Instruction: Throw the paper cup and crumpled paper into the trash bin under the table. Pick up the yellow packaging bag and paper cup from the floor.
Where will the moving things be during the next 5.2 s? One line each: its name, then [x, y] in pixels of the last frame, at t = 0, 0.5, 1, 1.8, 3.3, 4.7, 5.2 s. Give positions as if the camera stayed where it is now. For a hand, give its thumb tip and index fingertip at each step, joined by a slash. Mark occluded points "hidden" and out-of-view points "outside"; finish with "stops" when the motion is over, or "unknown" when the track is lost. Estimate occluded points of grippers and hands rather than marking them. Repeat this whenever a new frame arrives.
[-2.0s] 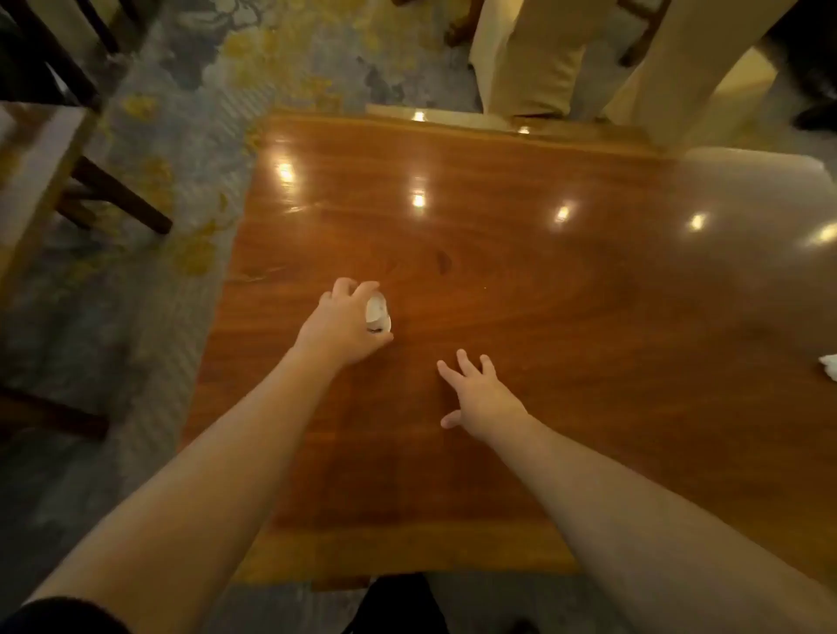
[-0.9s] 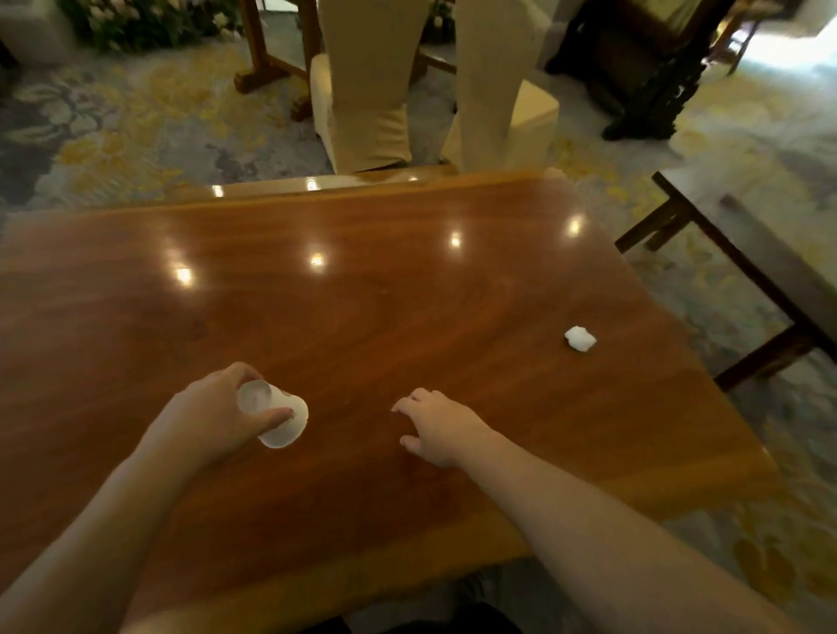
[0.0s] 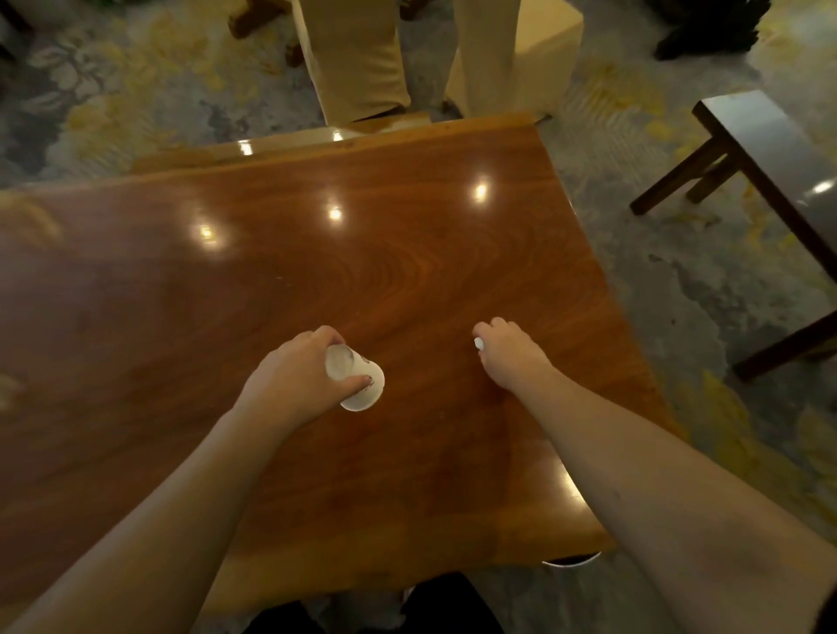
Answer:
white paper cup: [356, 376] [295, 467] outside outside hidden hidden hidden
crumpled white paper: [479, 344] [444, 450] outside outside hidden hidden hidden
left hand: [371, 377]/[345, 344] [309, 476]/[290, 424] outside outside outside/[772, 614] [711, 121]/[694, 123] [577, 56]/[565, 58]
right hand: [488, 344]/[477, 328] [437, 462]/[440, 434] outside outside outside [754, 112]/[743, 112] [618, 41]/[612, 45]

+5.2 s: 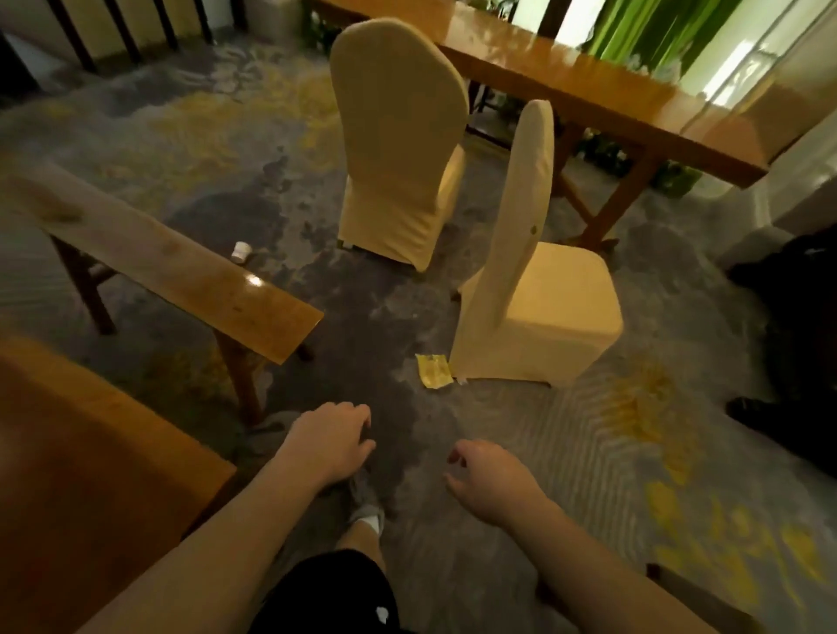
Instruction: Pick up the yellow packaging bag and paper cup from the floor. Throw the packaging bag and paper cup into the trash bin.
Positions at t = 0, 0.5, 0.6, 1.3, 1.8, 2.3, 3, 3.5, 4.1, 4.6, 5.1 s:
yellow packaging bag: [434, 370] [434, 370] [434, 370] [435, 364] [409, 349] [396, 296] [279, 178] [240, 197] [249, 224] [191, 164] [146, 145]
white paper cup: [241, 252] [241, 252] [241, 252] [241, 252] [241, 252] [241, 252] [241, 252] [241, 252] [242, 249] [183, 190] [149, 187]
left hand: [376, 444]/[369, 429] [371, 318]/[364, 315] [369, 327]/[362, 324] [379, 398]/[367, 372] [375, 371]/[363, 361] [376, 290]/[361, 289] [259, 193]/[248, 201] [237, 222]/[226, 228] [248, 252]/[234, 254] [196, 184]/[181, 199] [158, 171]/[144, 204]
right hand: [441, 475]/[448, 463] [431, 337]/[435, 342] [430, 340]/[433, 345] [415, 369]/[435, 364] [413, 353]/[418, 355] [398, 293]/[407, 303] [292, 175]/[299, 178] [251, 194]/[255, 193] [259, 220]/[263, 218] [207, 162]/[209, 155] [165, 144]/[169, 143]

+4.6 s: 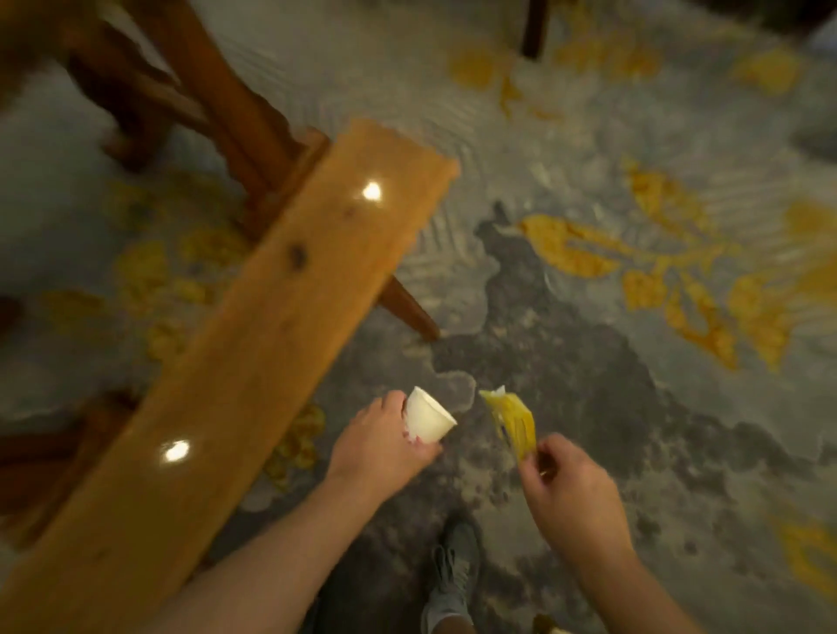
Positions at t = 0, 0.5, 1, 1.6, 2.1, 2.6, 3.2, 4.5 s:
yellow packaging bag: [513, 421] outside hidden hidden hidden outside outside outside
white paper cup: [426, 417] outside hidden hidden hidden outside outside outside
left hand: [443, 448]/[409, 413] outside unknown
right hand: [526, 462]/[541, 475] outside unknown

